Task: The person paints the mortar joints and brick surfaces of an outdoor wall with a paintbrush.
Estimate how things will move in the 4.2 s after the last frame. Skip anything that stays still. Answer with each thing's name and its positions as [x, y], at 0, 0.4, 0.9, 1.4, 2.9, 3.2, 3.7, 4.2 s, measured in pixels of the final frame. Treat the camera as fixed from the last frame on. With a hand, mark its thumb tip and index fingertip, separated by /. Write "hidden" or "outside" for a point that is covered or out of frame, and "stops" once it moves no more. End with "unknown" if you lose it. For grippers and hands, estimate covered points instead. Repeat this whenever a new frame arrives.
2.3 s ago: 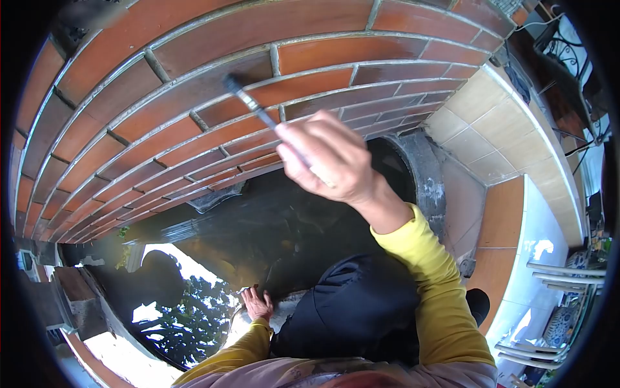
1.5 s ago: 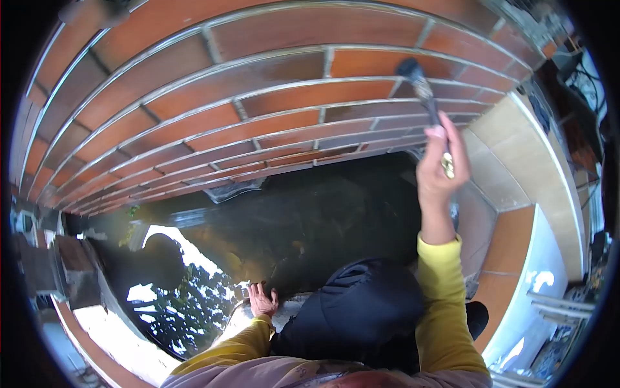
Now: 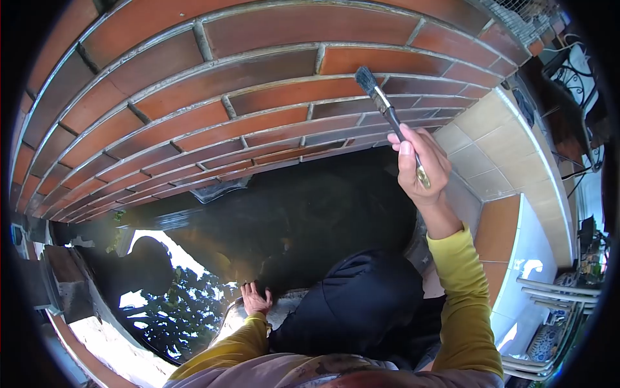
paintbrush with dark bristles: [391, 117] [283, 124] [211, 107] [193, 132] [251, 105] [323, 115] [354, 96] [311, 131]
right hand: [403, 139]/[403, 122] [304, 160]/[296, 137] [247, 138]/[224, 117] [221, 161]/[204, 142] [276, 121]/[262, 107] [340, 139]/[336, 119] [368, 115]/[366, 95] [319, 165]/[321, 139]

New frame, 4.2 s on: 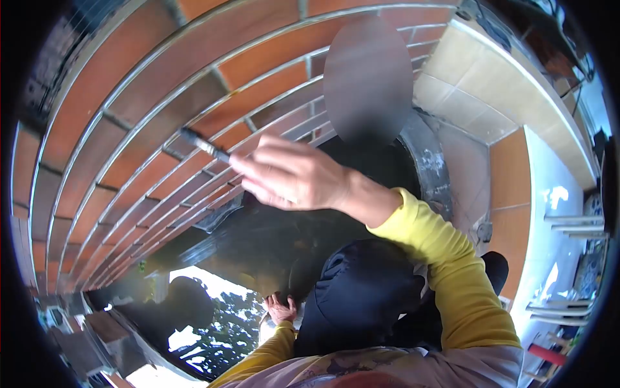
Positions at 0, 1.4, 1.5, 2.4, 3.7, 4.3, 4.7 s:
paintbrush with dark bristles: [223, 156] [351, 11] [454, 62] [340, 83] [210, 185] [319, 119] [271, 144]
right hand: [248, 183]/[229, 162] [385, 37]/[377, 20] [435, 36]/[430, 26] [340, 100]/[343, 77] [219, 206]/[209, 191] [316, 128]/[315, 115] [284, 153]/[277, 141]

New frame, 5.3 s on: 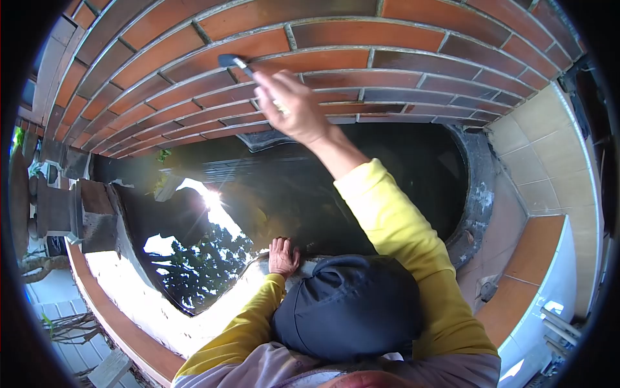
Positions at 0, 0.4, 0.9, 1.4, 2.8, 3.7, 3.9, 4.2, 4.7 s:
paintbrush with dark bristles: [252, 75] [208, 92] [253, 81] [420, 76] [336, 99] [229, 101] [253, 94] [392, 100] [267, 86]
right hand: [259, 93]/[256, 77] [225, 115]/[218, 95] [267, 97]/[259, 77] [422, 96]/[424, 81] [344, 114]/[342, 100] [227, 126]/[229, 108] [258, 111]/[259, 95] [391, 115]/[396, 101] [273, 105]/[270, 87]

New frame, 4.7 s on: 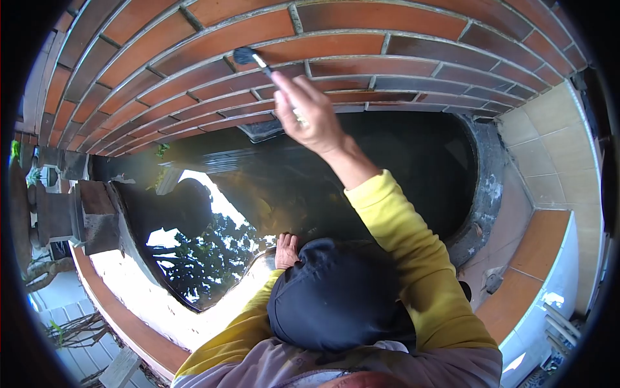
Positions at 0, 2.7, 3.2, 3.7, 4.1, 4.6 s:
paintbrush with dark bristles: [270, 75] [247, 117] [423, 107] [301, 114] [312, 99] [335, 98]
right hand: [277, 96]/[274, 76] [253, 133]/[252, 110] [408, 122]/[418, 108] [303, 136]/[303, 115] [303, 130]/[307, 108] [335, 118]/[338, 102]

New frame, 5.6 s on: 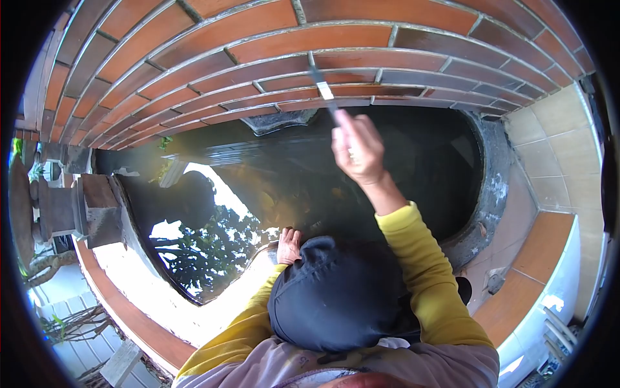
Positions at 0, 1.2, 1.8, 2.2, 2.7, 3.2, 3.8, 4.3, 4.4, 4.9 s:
paintbrush with dark bristles: [331, 105] [254, 120] [322, 96] [359, 96] [260, 114] [419, 109] [432, 209] [497, 282] [495, 284] [499, 286]
left hand: [303, 242]/[300, 234] [303, 244]/[301, 230] [310, 240]/[299, 235] [307, 241]/[299, 234] [308, 241]/[300, 235] [309, 241]/[300, 236] [306, 240]/[300, 234] [300, 235]/[295, 230] [299, 233]/[294, 228] [290, 225]/[288, 218]
right hand: [330, 129]/[332, 110] [263, 142]/[261, 120] [319, 122]/[324, 102] [363, 113]/[365, 97] [264, 133]/[265, 115] [402, 119]/[411, 107] [433, 223]/[435, 208] [492, 289]/[497, 282] [491, 291]/[496, 283] [497, 293]/[500, 284]

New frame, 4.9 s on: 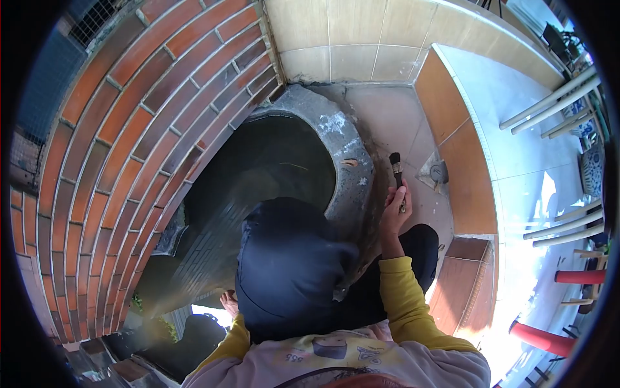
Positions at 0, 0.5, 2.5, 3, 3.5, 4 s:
left hand: [237, 293]/[232, 290] [279, 212]/[276, 195] unknown

